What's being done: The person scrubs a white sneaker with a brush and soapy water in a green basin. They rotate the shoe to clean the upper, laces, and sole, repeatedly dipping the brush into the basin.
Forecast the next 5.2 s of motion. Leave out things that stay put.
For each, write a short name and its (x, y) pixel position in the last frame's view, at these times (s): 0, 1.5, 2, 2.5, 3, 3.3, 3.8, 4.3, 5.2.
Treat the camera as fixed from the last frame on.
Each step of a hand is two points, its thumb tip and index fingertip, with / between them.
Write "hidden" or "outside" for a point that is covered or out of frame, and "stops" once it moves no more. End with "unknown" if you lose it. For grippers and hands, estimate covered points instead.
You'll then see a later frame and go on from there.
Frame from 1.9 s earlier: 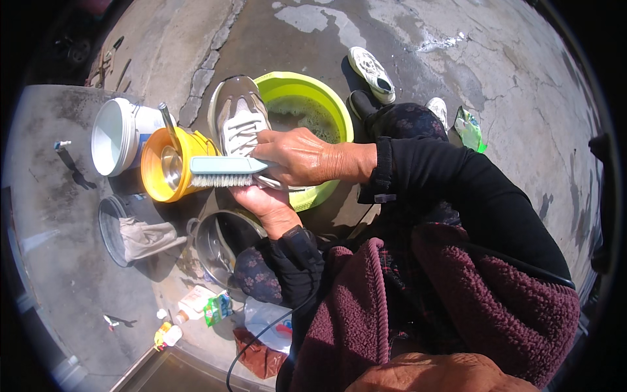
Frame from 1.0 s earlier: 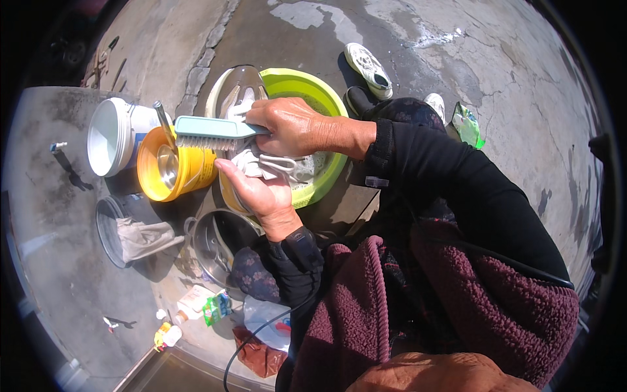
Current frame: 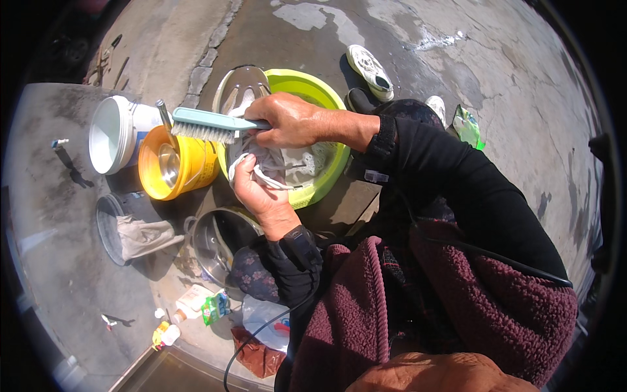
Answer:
light blue scrub brush: (219, 122) (240, 82) (234, 113) (237, 109) (250, 58) (247, 74) (243, 126) (245, 105) (267, 59)
beige and white sneaker with yellow heel: (245, 143) (233, 154) (237, 148) (241, 147) (246, 138) (235, 152) (236, 161) (236, 162) (246, 141)
left hand: (235, 154)/(249, 135) (217, 163)/(229, 139) (213, 166)/(226, 140) (209, 172)/(224, 144) (218, 164)/(232, 134) (239, 154)/(246, 140) (260, 152)/(258, 144) (256, 149)/(253, 141) (219, 159)/(232, 136)
right hand: (257, 140)/(256, 129) (271, 109)/(244, 85) (267, 123)/(242, 108) (277, 122)/(247, 108) (271, 79)/(256, 62) (267, 96)/(250, 77) (273, 127)/(252, 113) (274, 120)/(254, 104) (291, 78)/(276, 60)

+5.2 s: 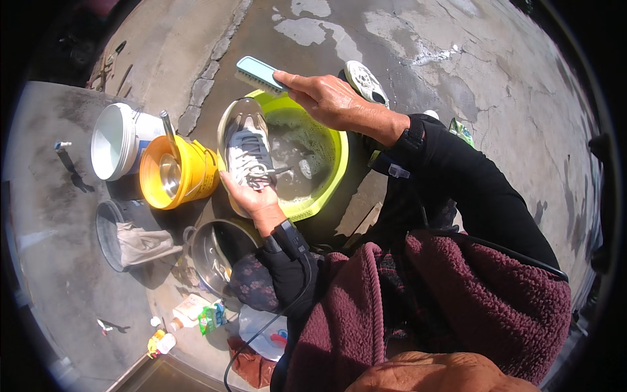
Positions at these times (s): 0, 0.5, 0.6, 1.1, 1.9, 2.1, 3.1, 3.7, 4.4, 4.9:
light blue scrub brush: (268, 76) (287, 69) (288, 68) (276, 78) (276, 80) (275, 104) (231, 131) (235, 134) (259, 56) (264, 55)
beige and white sneaker with yellow heel: (247, 155) (270, 154) (276, 155) (288, 151) (255, 130) (262, 142) (228, 123) (228, 130) (231, 126) (240, 125)
left hand: (220, 171)/(234, 149) (288, 139)/(292, 158) (301, 141)/(299, 158) (276, 139)/(292, 135) (238, 142)/(244, 124) (241, 153)/(249, 136) (199, 150)/(217, 127) (202, 154)/(215, 135) (215, 149)/(221, 135) (212, 151)/(222, 134)
right hand: (291, 96)/(277, 77) (321, 94)/(297, 65) (323, 94)/(298, 63) (319, 106)/(289, 73) (298, 100)/(283, 78) (298, 119)/(282, 97) (263, 140)/(240, 127) (267, 143)/(244, 132) (258, 82)/(257, 72) (253, 92)/(255, 80)

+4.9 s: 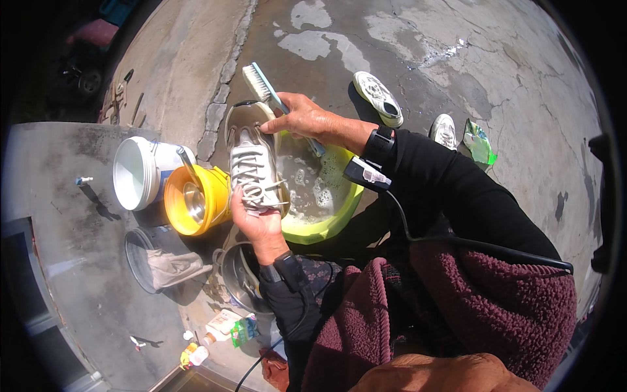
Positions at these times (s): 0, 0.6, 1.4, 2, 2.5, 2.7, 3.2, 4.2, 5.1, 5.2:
light blue scrub brush: (267, 89) (246, 106) (258, 183) (248, 141) (246, 112) (253, 103) (255, 197) (261, 107) (263, 114) (262, 115)
beige and white sneaker with yellow heel: (255, 162) (262, 171) (241, 181) (274, 178) (271, 175) (266, 168) (243, 175) (216, 178) (233, 171) (240, 172)
left hand: (231, 189)/(239, 170) (236, 178)/(241, 164) (224, 187)/(233, 173) (243, 178)/(249, 166) (243, 180)/(250, 164) (238, 180)/(248, 162) (224, 195)/(231, 177) (208, 195)/(219, 165) (213, 189)/(219, 169) (215, 189)/(222, 169)
right hand: (263, 130)/(263, 114) (266, 125)/(258, 101) (281, 193)/(264, 175) (269, 161)/(257, 143) (262, 127)/(257, 114) (265, 116)/(261, 104) (284, 195)/(260, 180) (256, 145)/(261, 114) (264, 135)/(270, 122) (266, 135)/(269, 119)

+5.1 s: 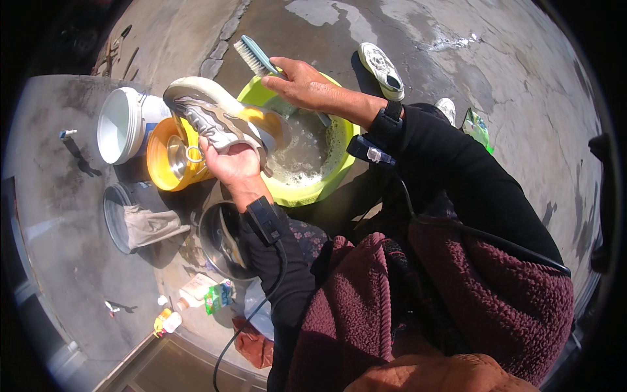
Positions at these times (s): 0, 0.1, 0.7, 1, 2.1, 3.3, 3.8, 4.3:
light blue scrub brush: (263, 61) (261, 62) (265, 68) (257, 82) (244, 99) (441, 136) (459, 75) outside
beige and white sneaker with yellow heel: (221, 120) (229, 122) (200, 213) (235, 235) (248, 227) hidden hidden hidden
white sneaker with ribbed sole: (446, 111) (446, 111) hidden hidden hidden (436, 129) (438, 105) (316, 49)
left hand: (197, 137)/(206, 116) (200, 136)/(210, 117) (190, 223)/(192, 219) (236, 239)/(239, 239) (262, 238)/(241, 228) (220, 147)/(213, 131) (249, 121)/(245, 109) (238, 127)/(239, 112)
right hand: (260, 82)/(268, 72) (263, 82)/(267, 68) (271, 87)/(258, 69) (266, 102)/(261, 79) (262, 118)/(252, 96) (436, 147)/(442, 149) (451, 97)/(448, 94) (349, 7)/(342, 15)

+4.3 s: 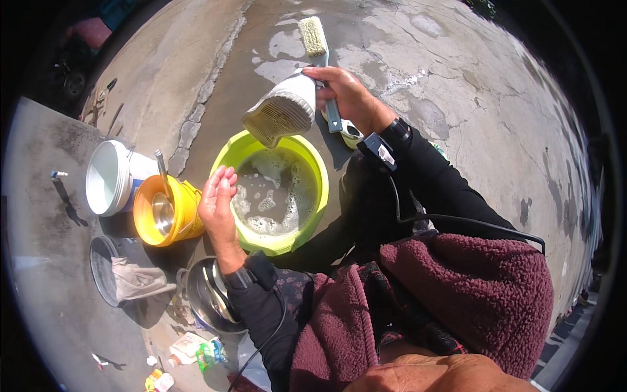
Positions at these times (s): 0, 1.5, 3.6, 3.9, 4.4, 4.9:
light blue scrub brush: (320, 53) (335, 61) (286, 162) (291, 168) (223, 146) (257, 127)
white sneaker with ribbed sole: (284, 108) (305, 100) (254, 207) (257, 214) (226, 175) (254, 150)
left hand: (223, 180)/(222, 168) (240, 160)/(241, 157) (246, 206)/(246, 206) (251, 214)/(251, 213) (222, 179)/(219, 175) (252, 152)/(248, 149)
right hand: (308, 69)/(303, 76) (320, 61)/(319, 69) (286, 173)/(289, 175) (293, 178)/(294, 178) (238, 152)/(228, 145) (274, 136)/(263, 125)

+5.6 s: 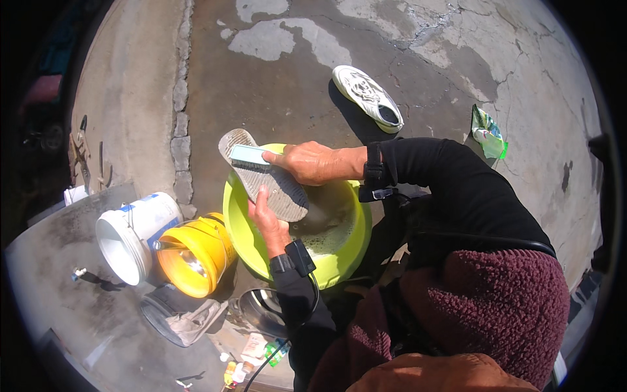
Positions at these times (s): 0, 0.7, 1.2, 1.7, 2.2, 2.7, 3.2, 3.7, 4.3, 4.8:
light blue scrub brush: (258, 157) (245, 132) (266, 128) (269, 140) (266, 137) (265, 137) (267, 134) (268, 132) (266, 132) (264, 126)
white sneaker with ribbed sole: (264, 177) (263, 179) (260, 179) (263, 176) (264, 172) (265, 172) (264, 170) (264, 169) (265, 169) (268, 162)
left hand: (262, 186)/(256, 175) (261, 186)/(253, 173) (262, 195)/(253, 182) (260, 189)/(269, 172) (271, 234)/(276, 229) (216, 191)/(218, 175) (282, 227)/(288, 223) (225, 206)/(228, 193) (247, 205)/(252, 190) (233, 182)/(242, 172)
right hand: (283, 160)/(259, 147) (275, 150)/(256, 137) (281, 140)/(279, 136) (268, 164)/(276, 160) (274, 169)/(271, 152) (275, 170)/(270, 155) (272, 166)/(275, 155) (271, 163)/(276, 154) (271, 162)/(276, 154) (275, 152)/(273, 148)

